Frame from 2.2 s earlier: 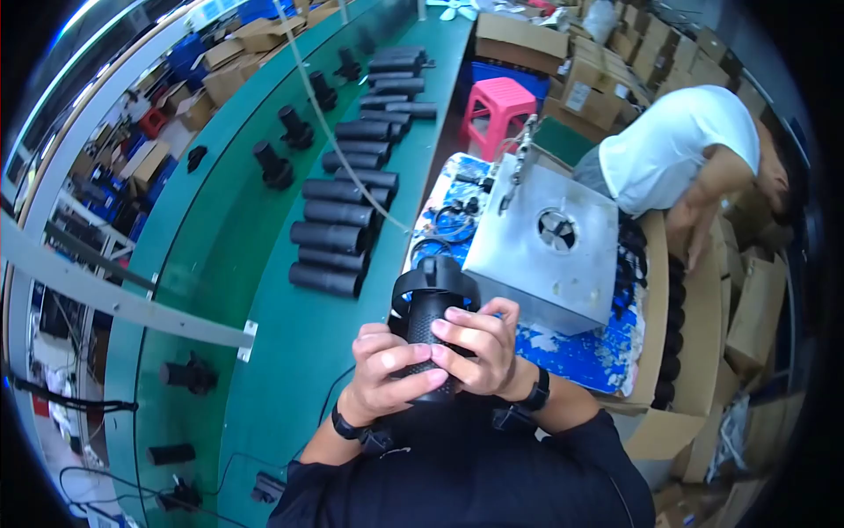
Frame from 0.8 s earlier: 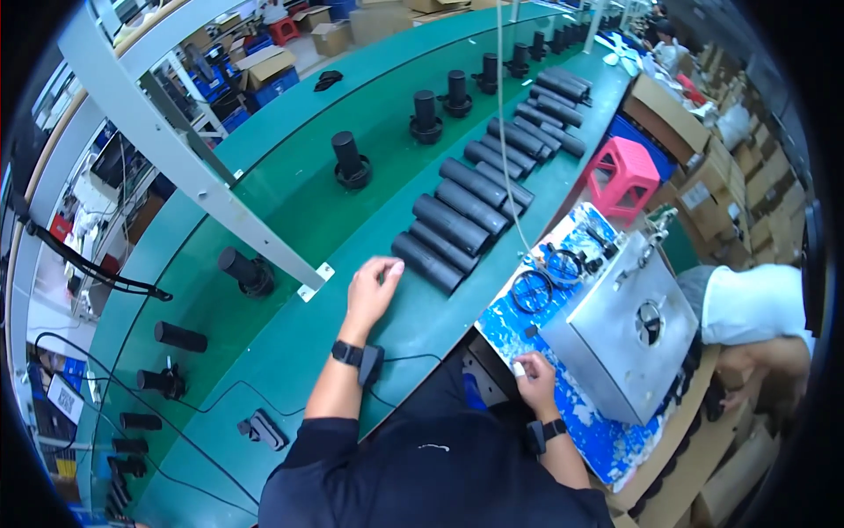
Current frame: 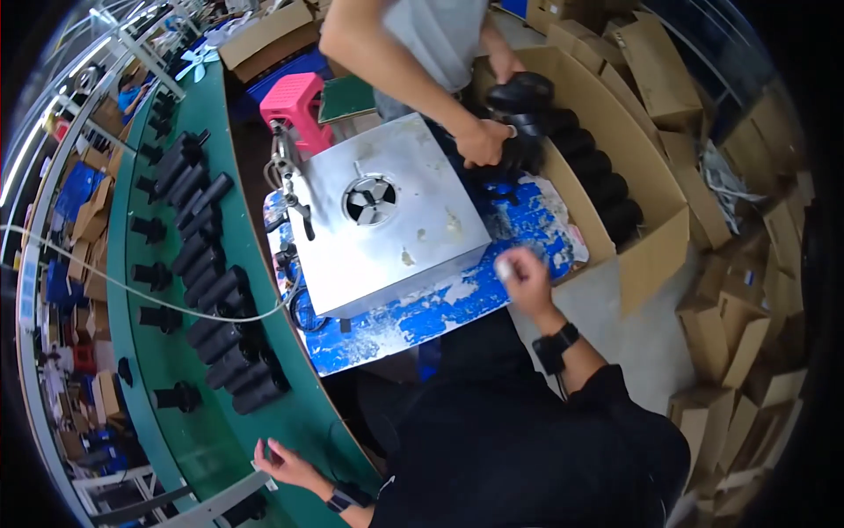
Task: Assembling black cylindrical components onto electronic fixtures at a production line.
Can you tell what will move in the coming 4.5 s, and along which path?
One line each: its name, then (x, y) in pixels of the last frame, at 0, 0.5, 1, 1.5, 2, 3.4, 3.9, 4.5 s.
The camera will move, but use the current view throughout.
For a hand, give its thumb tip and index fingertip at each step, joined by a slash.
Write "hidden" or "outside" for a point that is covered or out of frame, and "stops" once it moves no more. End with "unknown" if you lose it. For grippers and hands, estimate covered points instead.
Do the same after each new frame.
black spoked plastic ring: hidden hidden (529, 254) (535, 282) (406, 286) (368, 200) stops
left hand: (269, 438)/(261, 436) (331, 383)/(330, 375) (418, 352)/(420, 343) (441, 356)/(441, 339) (412, 283)/(403, 272) (361, 206)/(345, 198) (270, 236)/(277, 243) (328, 226)/(328, 215)
right hand: (497, 268)/(499, 259) (516, 224)/(521, 213) (556, 249)/(557, 246) (563, 269)/(561, 261) (434, 277)/(423, 257) (386, 201)/(378, 163) (383, 223)/(383, 176) (388, 199)/(387, 169)

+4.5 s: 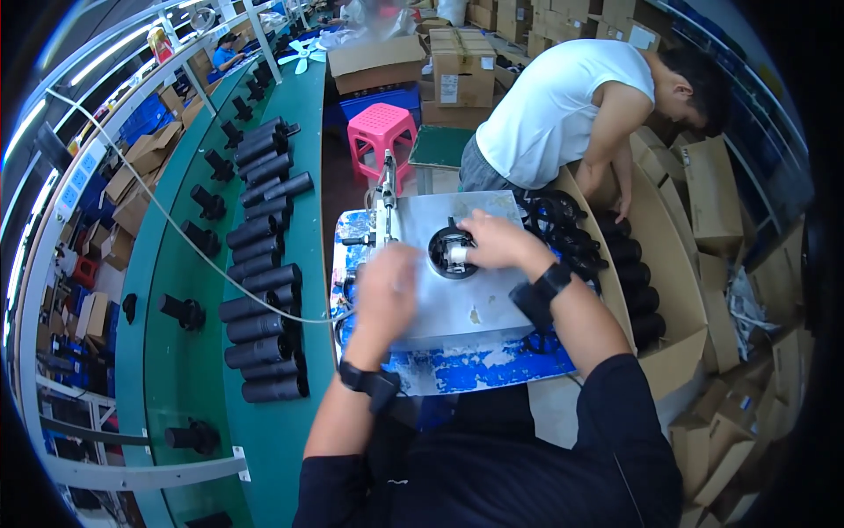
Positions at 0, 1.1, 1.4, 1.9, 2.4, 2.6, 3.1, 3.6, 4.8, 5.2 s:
black perforated cylinder: outside outside outside (206, 515) (418, 362) (479, 295) (465, 223) (450, 231) stops
left hand: (415, 264)/(418, 254) (401, 351)/(395, 335) (225, 507)/(221, 525) (231, 505)/(216, 523) (428, 391)/(379, 370) (438, 382)/(407, 357) (374, 402)/(362, 388) (386, 398)/(377, 385) (349, 238)/(346, 234) (350, 237)/(345, 230)
right hand: (463, 256)/(467, 229) (464, 231)/(463, 211) (549, 295)/(548, 288) (492, 379)/(490, 372) (441, 342)/(429, 323) (492, 278)/(480, 279) (445, 234)/(473, 205) (437, 255)/(459, 210) (443, 250)/(455, 223) (449, 255)/(456, 223)

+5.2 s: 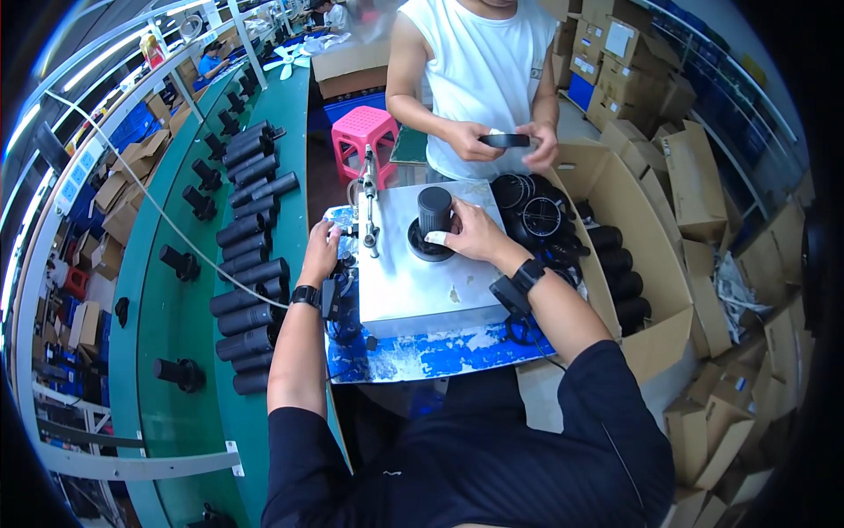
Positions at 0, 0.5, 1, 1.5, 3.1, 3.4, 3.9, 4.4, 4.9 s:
black spoked plastic ring: (430, 240) (430, 240) (351, 345) (282, 368) hidden hidden hidden hidden hidden
black perforated cylinder: (434, 215) (435, 214) (345, 403) (271, 413) (190, 379) stops
black perforated cylinder: (247, 343) (247, 343) (247, 343) (247, 343) (378, 378) (435, 336) (432, 350) (465, 227) (433, 212)
left hand: (338, 228)/(333, 222) (319, 277)/(303, 255) (383, 420)/(353, 410) (323, 407)/(288, 395) (377, 383)/(343, 341) (393, 373)/(392, 343) (415, 390)/(394, 356) (411, 373)/(396, 345) (384, 380)/(375, 361)
right hand: (431, 239)/(437, 209) (426, 230)/(439, 205) (372, 398)/(354, 390) (346, 398)/(326, 383) (395, 401)/(387, 370) (422, 364)/(418, 342) (430, 357)/(425, 341) (451, 242)/(455, 228) (412, 235)/(436, 200)

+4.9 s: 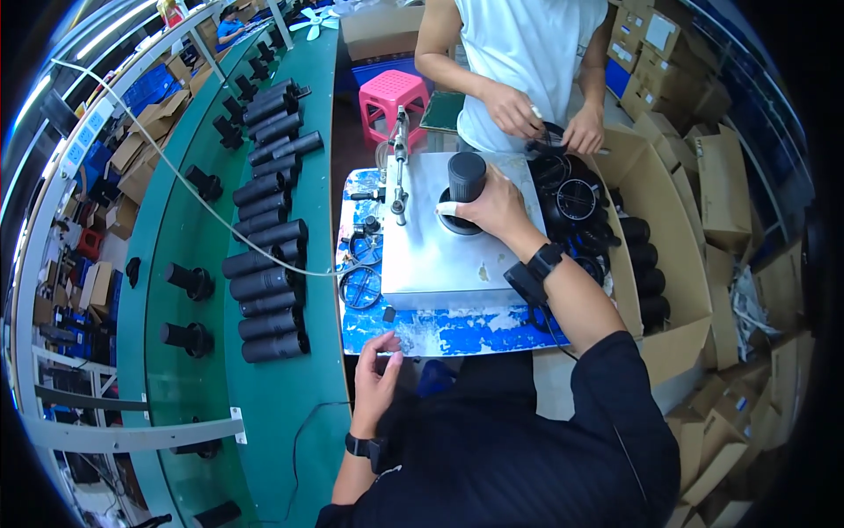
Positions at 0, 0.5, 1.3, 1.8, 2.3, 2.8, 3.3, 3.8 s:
left hand: (399, 355)/(391, 334) (400, 335)/(397, 315) (359, 199)/(354, 193) (341, 206)/(330, 190) (325, 330)/(317, 311) (376, 274)/(379, 262) (360, 206)/(364, 194) (379, 250)/(378, 241)
right hand: (443, 204)/(470, 170) (449, 205)/(477, 170) (456, 205)/(470, 170) (450, 207)/(465, 178) (452, 205)/(468, 173) (437, 190)/(442, 162) (434, 192)/(450, 177) (454, 185)/(460, 178)

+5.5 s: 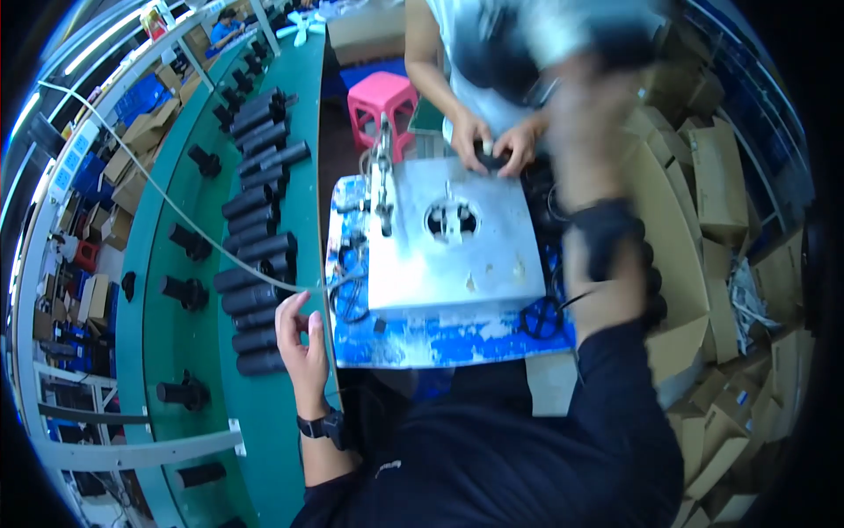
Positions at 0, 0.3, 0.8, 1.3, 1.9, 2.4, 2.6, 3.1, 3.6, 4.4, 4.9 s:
black perforated cylinder: (554, 46) (435, 354) (421, 428) (179, 331) (185, 303) stops
black perforated cylinder: (255, 300) (255, 300) (255, 300) (255, 300) (254, 297) (273, 374) (374, 420) (491, 174) (457, 183) (454, 196) (457, 195)
left hand: (317, 316)/(309, 298) (367, 410)/(339, 389) (431, 476)/(445, 495) (174, 325)/(147, 318) (253, 313)/(241, 288) (271, 385)/(260, 355) (352, 420)/(369, 398) (348, 384)/(339, 368) (334, 392)/(330, 381) (345, 234)/(343, 228) (349, 208)/(346, 200)
right hand: (512, 65)/(525, 67) (415, 361)/(408, 344) (414, 435)/(414, 448) (401, 383)/(395, 370) (412, 369)/(413, 365) (397, 374)/(391, 351) (389, 420)/(363, 378) (472, 170)/(485, 143) (438, 206)/(469, 172) (446, 219)/(456, 183) (455, 225)/(458, 192)

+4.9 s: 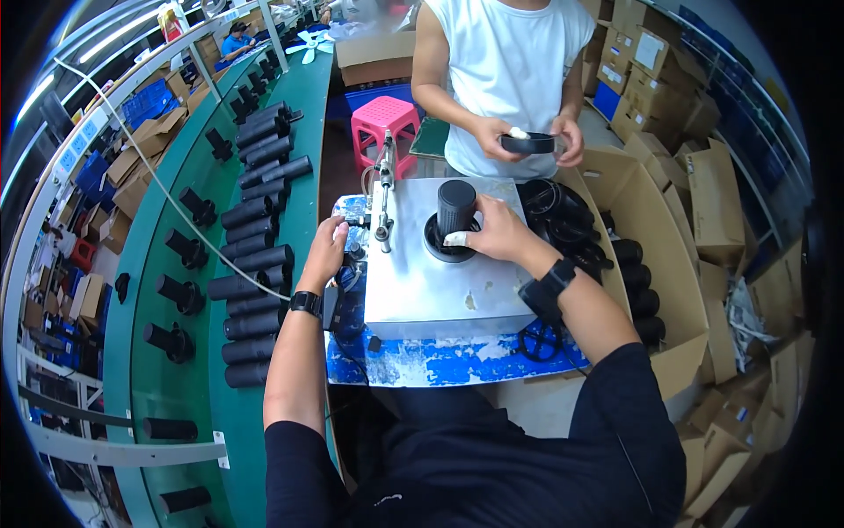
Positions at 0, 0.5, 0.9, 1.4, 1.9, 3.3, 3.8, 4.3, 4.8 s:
black perforated cylinder: (455, 211) (456, 211) (455, 212) (337, 401) (164, 355) (170, 351) stops
black perforated cylinder: (171, 429) (171, 429) (171, 429) (171, 429) (171, 429) (476, 366) (479, 373) (479, 371) (470, 360)
left hand: (345, 225)/(342, 217) (349, 225)/(345, 216) (336, 252)/(326, 229) (352, 426)/(303, 392) (161, 345)/(141, 343) (194, 506)/(331, 504) outside (348, 396)/(363, 370) (325, 378)/(326, 355)
right hand: (452, 242)/(455, 211) (444, 235)/(464, 206) (441, 234)/(460, 208) (354, 412)/(335, 363) (402, 378)/(393, 369) (454, 404)/(454, 372) (466, 401)/(469, 372) (463, 392)/(469, 363) (463, 374)/(472, 335)

